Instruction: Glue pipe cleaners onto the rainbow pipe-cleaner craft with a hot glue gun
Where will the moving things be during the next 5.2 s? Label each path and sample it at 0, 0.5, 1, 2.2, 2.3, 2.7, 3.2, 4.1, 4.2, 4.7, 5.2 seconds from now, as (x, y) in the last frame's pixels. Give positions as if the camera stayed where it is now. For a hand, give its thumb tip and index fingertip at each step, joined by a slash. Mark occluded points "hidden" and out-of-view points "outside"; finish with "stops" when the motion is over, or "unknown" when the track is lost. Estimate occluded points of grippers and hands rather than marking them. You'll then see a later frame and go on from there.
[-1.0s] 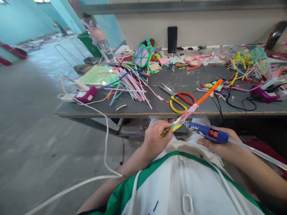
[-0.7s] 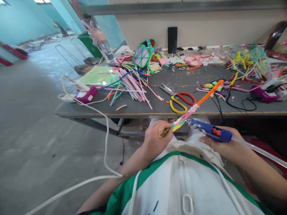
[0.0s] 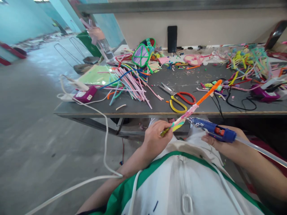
rainbow pipe-cleaner craft: (182, 121) (182, 120) (182, 120) (181, 121) (182, 121) (182, 124) (181, 125) (179, 130) (179, 130) (181, 130) (181, 126)
blue hot glue gun: (214, 130) (214, 131) (215, 130) (203, 136) (202, 136) (217, 130) (207, 132) (192, 129) (191, 129) (198, 128) (237, 114)
left hand: (170, 128)/(173, 128) (170, 128)/(172, 128) (170, 128)/(172, 128) (170, 128)/(173, 128) (171, 128)/(173, 128) (169, 128)/(171, 128) (170, 128)/(171, 127) (169, 122)/(168, 123) (170, 122)/(168, 123) (170, 123)/(168, 124) (167, 119)/(166, 120)
right hand: (202, 137)/(207, 139) (200, 138)/(209, 143) (202, 137)/(211, 141) (193, 145)/(203, 148) (193, 144)/(203, 149) (201, 138)/(211, 143) (196, 140)/(206, 145) (185, 138)/(194, 141) (185, 138)/(194, 141) (190, 135)/(198, 140) (216, 116)/(217, 119)

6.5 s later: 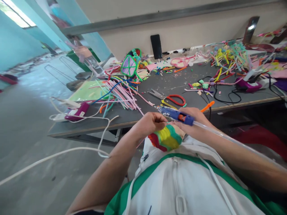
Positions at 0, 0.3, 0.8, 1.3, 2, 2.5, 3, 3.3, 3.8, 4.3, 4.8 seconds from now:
rainbow pipe-cleaner craft: (169, 136) (169, 137) (169, 137) (170, 137) (164, 131) (155, 131) (164, 132) (171, 138) stops
blue hot glue gun: (178, 115) (173, 116) (172, 114) (173, 114) (217, 69) (190, 82) (195, 87) stops
left hand: (167, 126)/(168, 126) (170, 127)/(171, 126) (171, 126)/(175, 124) (174, 127)/(175, 122) (154, 123)/(149, 120) (142, 124)/(137, 121) (152, 123)/(147, 119) (166, 124)/(161, 118) (166, 120)/(166, 117) (151, 125)/(154, 118) (156, 126)/(162, 123)
right hand: (175, 123)/(177, 121) (175, 123)/(175, 122) (175, 121)/(174, 120) (176, 123)/(174, 119) (200, 84)/(201, 85) (190, 90)/(193, 80) (198, 74)/(198, 67) (176, 119)/(171, 120) (177, 124)/(172, 125) (176, 128)/(173, 129) (177, 127)/(173, 128)

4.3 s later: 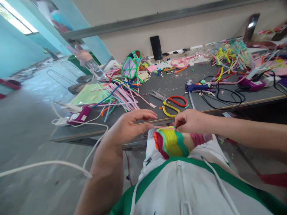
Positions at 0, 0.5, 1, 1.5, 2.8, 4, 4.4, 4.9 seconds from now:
left hand: (155, 129)/(157, 121) (160, 129)/(165, 126) (171, 127)/(172, 129) (171, 127)/(170, 128) (163, 130)/(166, 130) (162, 128)/(165, 128) (165, 128)/(166, 129) (166, 128)/(167, 128)
right hand: (180, 130)/(177, 131) (181, 129)/(177, 130) (181, 129)/(176, 130) (184, 130)/(177, 130) (181, 129)/(178, 131) (181, 129)/(179, 133) (181, 128)/(180, 132) (176, 121)/(176, 126)

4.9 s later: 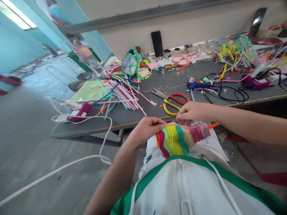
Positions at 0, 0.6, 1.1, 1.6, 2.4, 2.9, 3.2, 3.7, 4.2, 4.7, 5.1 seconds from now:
rainbow pipe-cleaner craft: (178, 139) (178, 140) (177, 141) (177, 141) (178, 138) (179, 139) (178, 140) (162, 114) (153, 104) (153, 107) (153, 108)
left hand: (166, 126)/(168, 126) (167, 126)/(168, 126) (164, 121)/(166, 124) (167, 127)/(166, 126) (168, 126)/(167, 126) (170, 125)/(169, 126) (169, 125)/(169, 126) (145, 111)/(145, 110) (137, 106)/(137, 105) (137, 109)/(138, 108) (137, 109)/(139, 108)
right hand: (177, 119)/(177, 124) (171, 124)/(170, 125) (169, 125)/(169, 126) (170, 125)/(168, 125) (179, 113)/(179, 117) (182, 123)/(180, 126) (180, 123)/(178, 126) (239, 90)/(231, 83) unknown

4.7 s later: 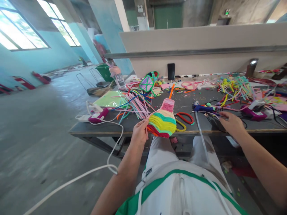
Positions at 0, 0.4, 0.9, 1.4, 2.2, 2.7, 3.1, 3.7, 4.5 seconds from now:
rainbow pipe-cleaner craft: (163, 121) (163, 122) (164, 122) (164, 123) (163, 123) (164, 123) (167, 124) (175, 129) (178, 131)
blue hot glue gun: (203, 108) (203, 108) (203, 108) (200, 108) (205, 99) (235, 97) (212, 133) (196, 146) (196, 143)
left hand: (151, 120)/(151, 119) (151, 120)/(151, 119) (151, 121)/(151, 120) (151, 120)/(151, 120) (151, 121)/(151, 120) (151, 120)/(152, 120) (152, 122)/(152, 121) (157, 129)/(159, 127) (160, 131)/(160, 128)
right hand: (220, 118)/(219, 113) (225, 117)/(223, 113) (223, 113)/(221, 109) (204, 111)/(204, 107) (209, 102)/(210, 97) (235, 98)/(224, 103) (197, 138)/(196, 135) (183, 153)/(183, 149) (184, 146)/(189, 151)

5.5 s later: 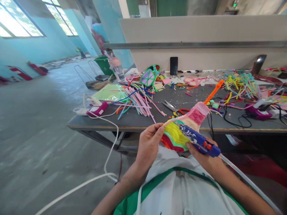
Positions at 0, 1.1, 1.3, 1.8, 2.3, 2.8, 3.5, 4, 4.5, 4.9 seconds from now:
blue hot glue gun: (199, 140) (194, 141) (193, 141) (191, 143) (195, 143) (197, 143) (197, 141) stops

